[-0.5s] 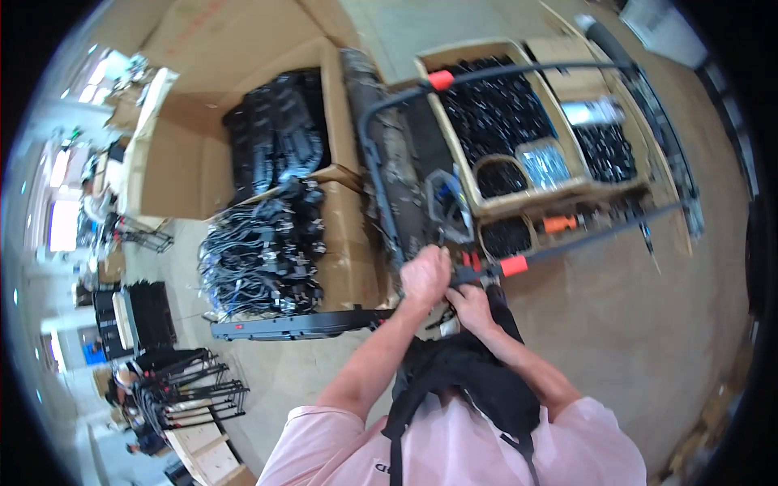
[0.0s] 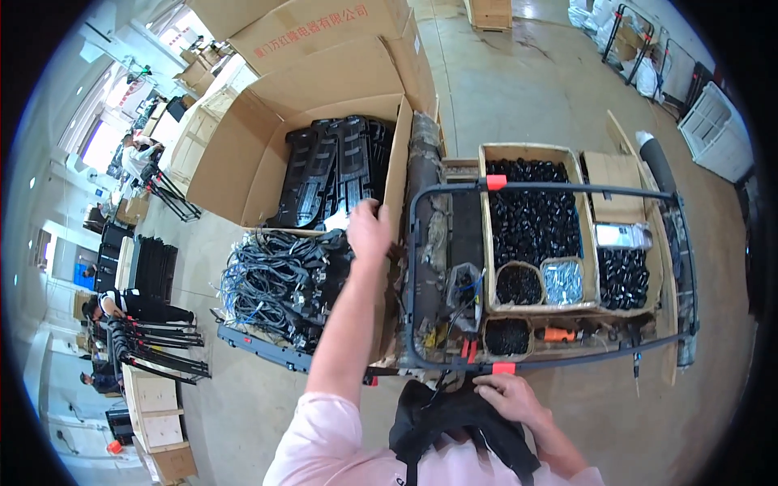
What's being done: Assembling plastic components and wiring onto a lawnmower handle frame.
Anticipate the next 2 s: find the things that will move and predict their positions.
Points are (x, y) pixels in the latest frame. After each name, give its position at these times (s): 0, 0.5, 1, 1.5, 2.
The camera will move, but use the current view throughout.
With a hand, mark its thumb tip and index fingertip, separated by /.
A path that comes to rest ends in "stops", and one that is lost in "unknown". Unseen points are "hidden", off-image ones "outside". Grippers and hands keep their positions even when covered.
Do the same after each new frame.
black plastic vented cover panel: (353, 168) (354, 169) (365, 166) (444, 274) (444, 277)
left hand: (387, 210)/(375, 208) (377, 210)/(342, 189) (360, 230)/(356, 221) (424, 341)/(398, 324) (418, 346)/(405, 326)
right hand: (481, 392)/(476, 384) (530, 364)/(526, 355) (498, 304)/(492, 296) (457, 288)/(456, 282) (456, 296)/(460, 289)

